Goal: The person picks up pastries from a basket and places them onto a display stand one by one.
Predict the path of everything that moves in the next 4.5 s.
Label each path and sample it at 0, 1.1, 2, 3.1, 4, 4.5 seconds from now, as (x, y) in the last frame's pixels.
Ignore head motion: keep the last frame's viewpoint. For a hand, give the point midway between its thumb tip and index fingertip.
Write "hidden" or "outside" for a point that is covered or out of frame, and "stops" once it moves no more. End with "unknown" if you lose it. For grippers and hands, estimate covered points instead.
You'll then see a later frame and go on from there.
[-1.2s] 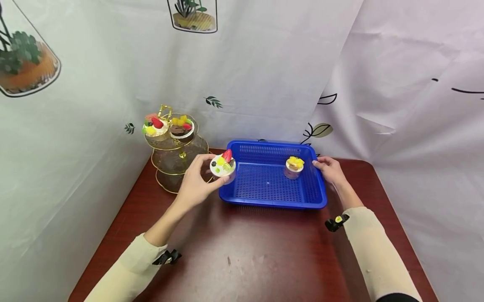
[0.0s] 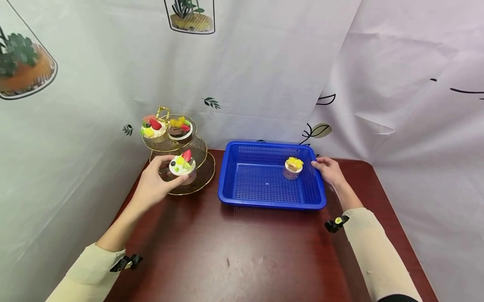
cupcake with white cream, strawberry and mixed fruit: (183, 167) (171, 168) (166, 163) (163, 156) stops
left hand: (176, 168) (162, 168) (157, 161) (155, 153) stops

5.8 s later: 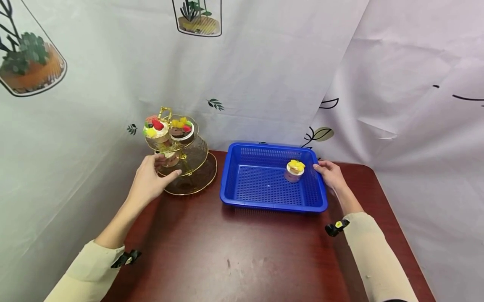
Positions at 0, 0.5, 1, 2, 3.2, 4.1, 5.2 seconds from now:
left hand: (165, 164) (181, 163) (202, 164) (239, 165) (282, 170) (293, 162) (292, 170)

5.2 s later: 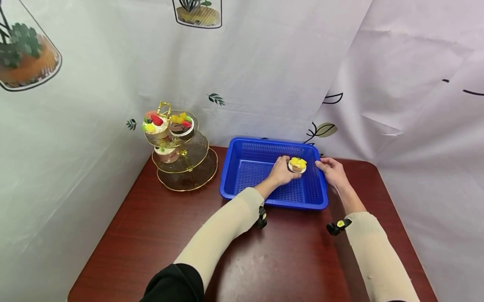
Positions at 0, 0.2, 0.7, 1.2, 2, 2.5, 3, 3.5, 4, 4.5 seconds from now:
cupcake with yellow fruit topping: (296, 168) (297, 169) (297, 170) (297, 171) (297, 172) (298, 173) (294, 168) (285, 167) (277, 170) (267, 168)
left hand: (294, 167) (294, 170) (295, 172) (295, 173) (294, 173) (295, 174) (290, 168) (281, 166) (273, 169) (263, 167)

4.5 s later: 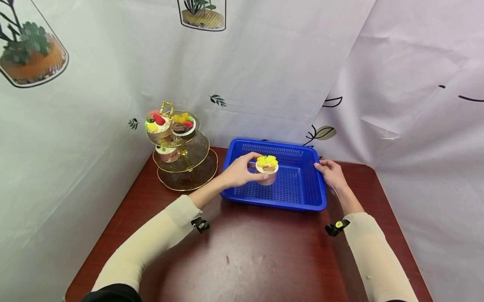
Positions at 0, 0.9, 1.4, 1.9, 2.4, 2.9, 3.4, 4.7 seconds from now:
cupcake with yellow fruit topping: (267, 169) (253, 160) (242, 156) (230, 154) (215, 158) (202, 160) (190, 160) (186, 154)
left hand: (263, 168) (249, 159) (237, 154) (225, 154) (211, 158) (197, 159) (185, 160) (180, 153)

